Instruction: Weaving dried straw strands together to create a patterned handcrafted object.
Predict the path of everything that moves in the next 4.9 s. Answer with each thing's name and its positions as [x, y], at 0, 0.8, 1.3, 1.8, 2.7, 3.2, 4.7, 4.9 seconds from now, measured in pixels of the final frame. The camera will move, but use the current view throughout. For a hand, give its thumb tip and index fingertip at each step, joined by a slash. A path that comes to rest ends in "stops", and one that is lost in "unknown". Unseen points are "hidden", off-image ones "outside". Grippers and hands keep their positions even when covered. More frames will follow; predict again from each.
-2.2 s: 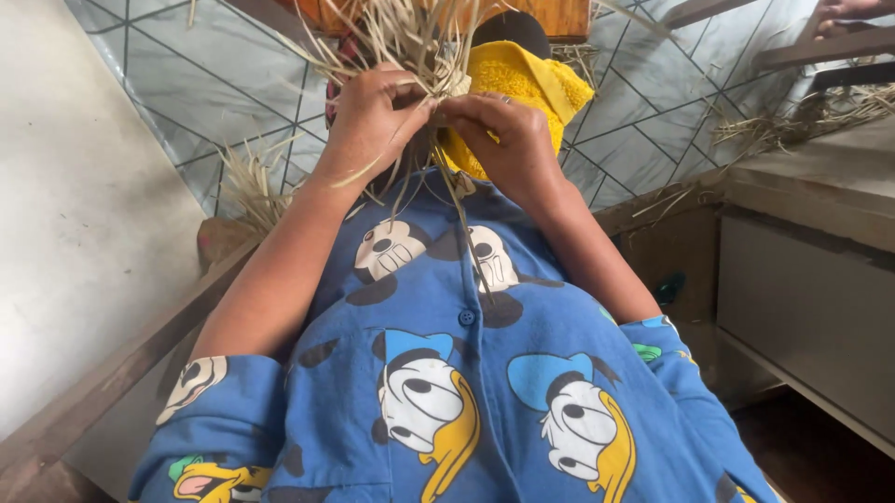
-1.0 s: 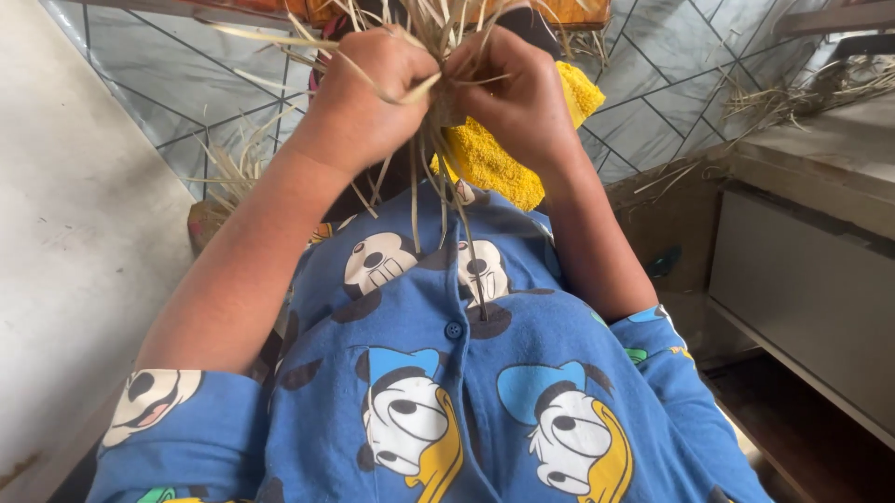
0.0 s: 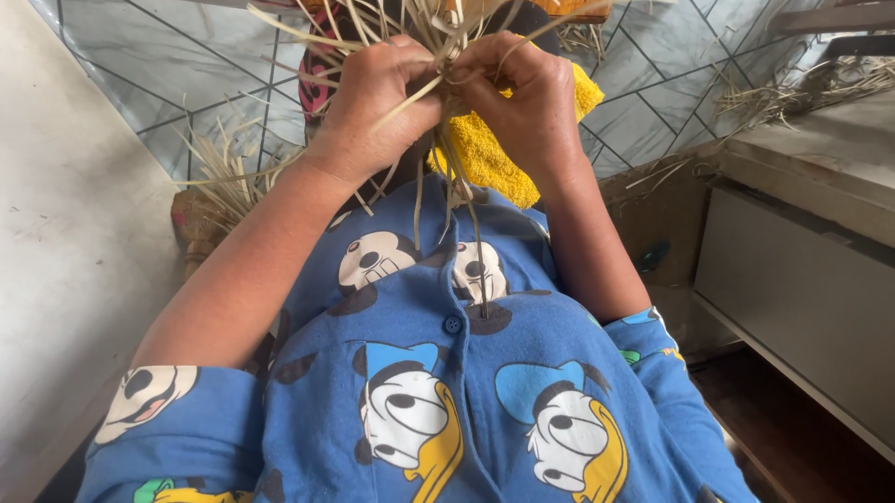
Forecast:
partly woven straw piece with loose strands: [445, 77] [437, 75] [430, 63] [408, 73] [416, 69] [420, 75] [418, 73] [416, 61]
left hand: [454, 96]/[460, 86] [454, 96]/[453, 103] [421, 80]/[418, 98] [413, 91]/[420, 97] [404, 88]/[409, 69] [411, 81]/[402, 68] [406, 94]/[417, 80] [403, 78]/[406, 76]
right hand: [469, 75]/[456, 71] [448, 90]/[449, 73] [444, 74]/[433, 59] [433, 70]/[423, 68] [419, 131]/[422, 127] [419, 135]/[413, 128] [398, 159]/[381, 153] [428, 133]/[404, 131]

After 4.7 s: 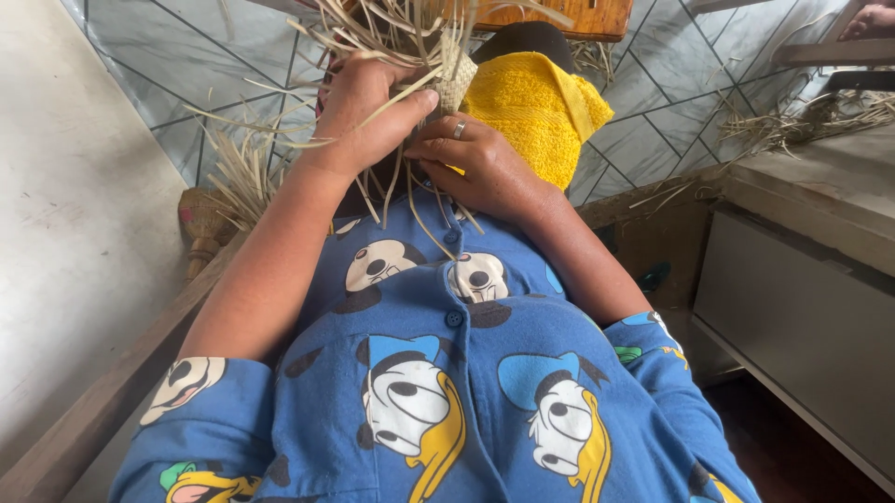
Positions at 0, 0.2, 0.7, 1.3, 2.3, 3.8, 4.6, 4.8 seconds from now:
partly woven straw piece with loose strands: [442, 77] [441, 65] [446, 64] [443, 70] [435, 105] [431, 94] [421, 96] [420, 100]
left hand: [429, 96]/[440, 84] [427, 81]/[430, 80] [434, 79]/[431, 95] [433, 86]/[436, 90] [460, 114]/[463, 113] [438, 107]/[434, 97] [431, 110]/[436, 107] [430, 112]/[417, 113]
right hand: [418, 159]/[401, 152] [448, 136]/[425, 132] [436, 104]/[455, 104] [453, 97]/[447, 88] [452, 83]/[448, 83] [448, 100]/[444, 103] [434, 98]/[437, 92] [434, 108]/[428, 108]

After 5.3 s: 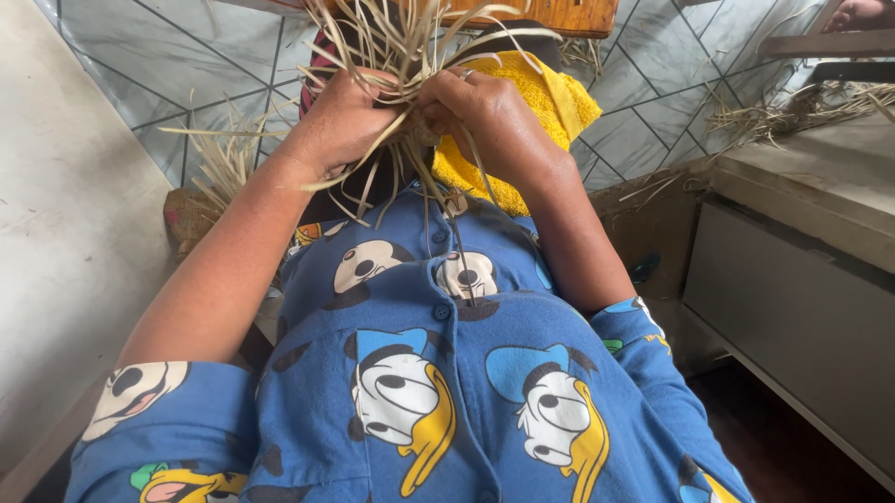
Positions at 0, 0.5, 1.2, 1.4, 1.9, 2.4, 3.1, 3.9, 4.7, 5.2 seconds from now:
left hand: [421, 111]/[437, 107] [414, 120]/[425, 121] [413, 128]/[418, 127] [426, 117]/[432, 102] [430, 127]/[437, 120] [430, 126]/[416, 133] [406, 156]/[410, 157] [432, 135]/[430, 137] [435, 118]/[413, 132] [421, 123]/[399, 146]
right hand: [447, 111]/[425, 108] [435, 111]/[421, 115] [420, 112]/[415, 114] [426, 115]/[423, 100] [430, 129]/[429, 139] [436, 137]/[413, 128] [422, 141]/[426, 103] [430, 129]/[427, 76] [423, 106]/[423, 96] [438, 99]/[452, 104]

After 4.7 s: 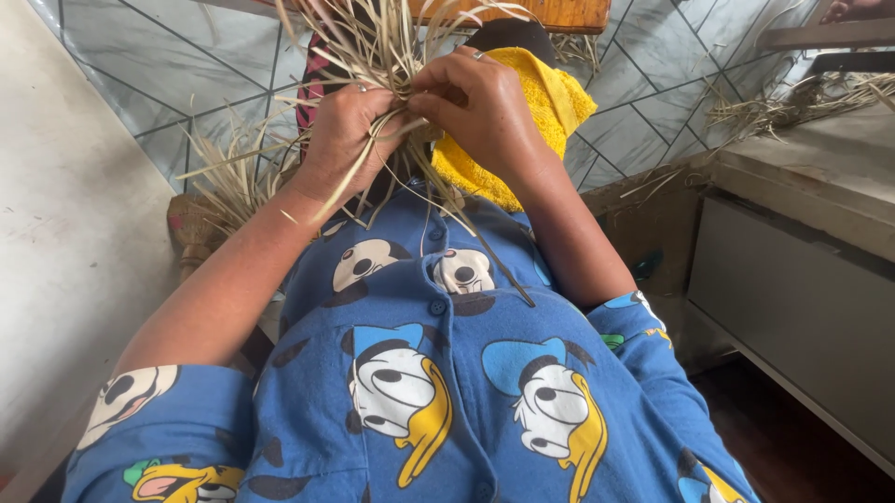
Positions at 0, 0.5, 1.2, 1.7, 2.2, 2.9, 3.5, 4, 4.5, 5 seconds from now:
partly woven straw piece with loose strands: [407, 103] [418, 99] [418, 97] [420, 98] [419, 83] [420, 94] [412, 103] [411, 95] [412, 97] [402, 97]
left hand: [428, 113]/[407, 128] [415, 118]/[394, 142] [401, 113]/[401, 129] [408, 121]/[401, 131] [414, 97]/[413, 110] [413, 106]/[418, 92] [403, 111]/[399, 124] [418, 118]/[418, 98] [417, 116]/[405, 107] [378, 68]/[385, 78]
right hand: [416, 101]/[416, 92] [431, 94]/[445, 99] [427, 152]/[414, 142] [433, 147]/[421, 141] [416, 126]/[435, 153] [443, 114]/[460, 83] [409, 144]/[425, 91] [411, 138]/[451, 99] [419, 149]/[448, 126] [409, 141]/[431, 116]

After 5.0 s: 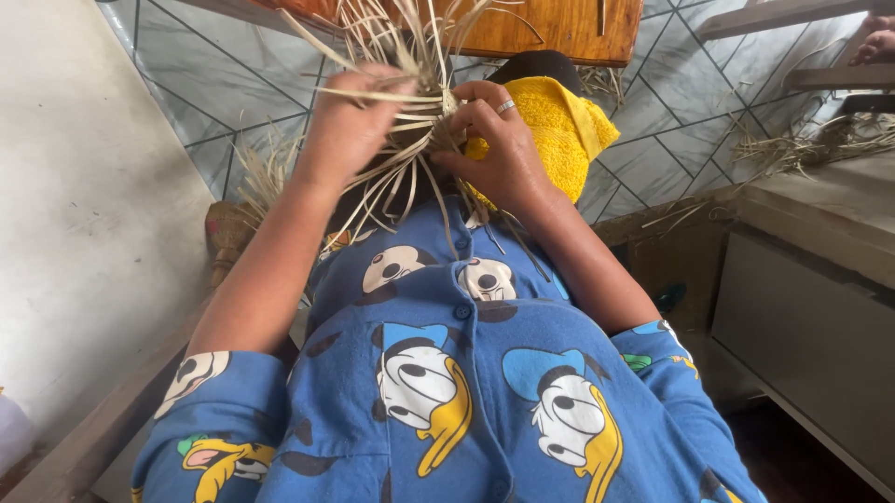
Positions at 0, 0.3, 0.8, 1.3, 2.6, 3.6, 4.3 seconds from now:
left hand: [411, 87]/[417, 97] [295, 124]/[289, 122] [402, 134]/[420, 134] [415, 137]/[416, 141] [418, 134]/[424, 128] [437, 134]/[434, 136] [424, 139]/[423, 141]
right hand: [435, 155]/[457, 133] [436, 148]/[459, 130] [436, 147]/[458, 131] [447, 143]/[462, 136] [446, 138]/[438, 129] [436, 128]/[446, 132] [449, 138]/[440, 132]

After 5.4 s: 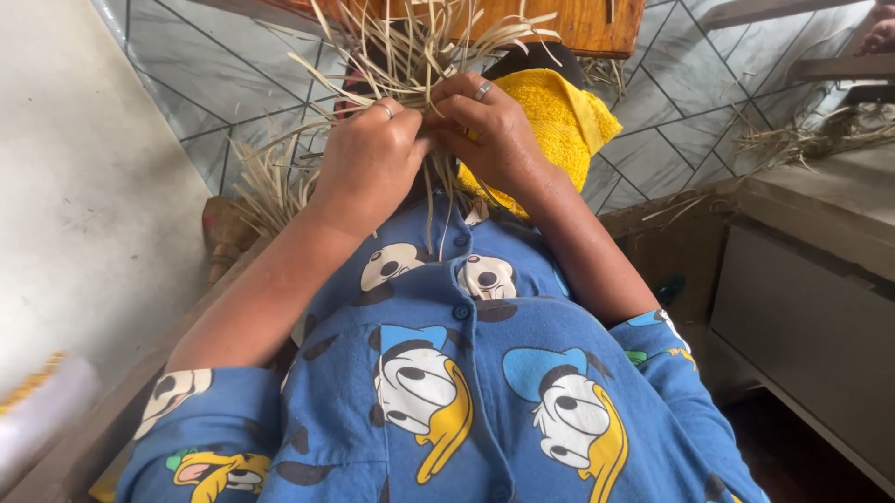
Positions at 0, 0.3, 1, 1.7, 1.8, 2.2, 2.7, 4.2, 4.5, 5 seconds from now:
left hand: [426, 137]/[406, 143] [396, 123]/[401, 131] [404, 130]/[417, 141] [415, 141]/[423, 150] [410, 143]/[434, 140] [419, 141]/[427, 140] [406, 139]/[399, 156] [427, 136]/[417, 162] [410, 141]/[396, 158] [421, 132]/[427, 129]
right hand: [426, 122]/[437, 119] [446, 122]/[432, 112] [433, 134]/[433, 122] [431, 135]/[429, 126] [423, 129]/[431, 125] [430, 113]/[436, 115] [425, 155]/[429, 153] [445, 128]/[450, 144] [436, 133]/[437, 136] [427, 171]/[408, 178]

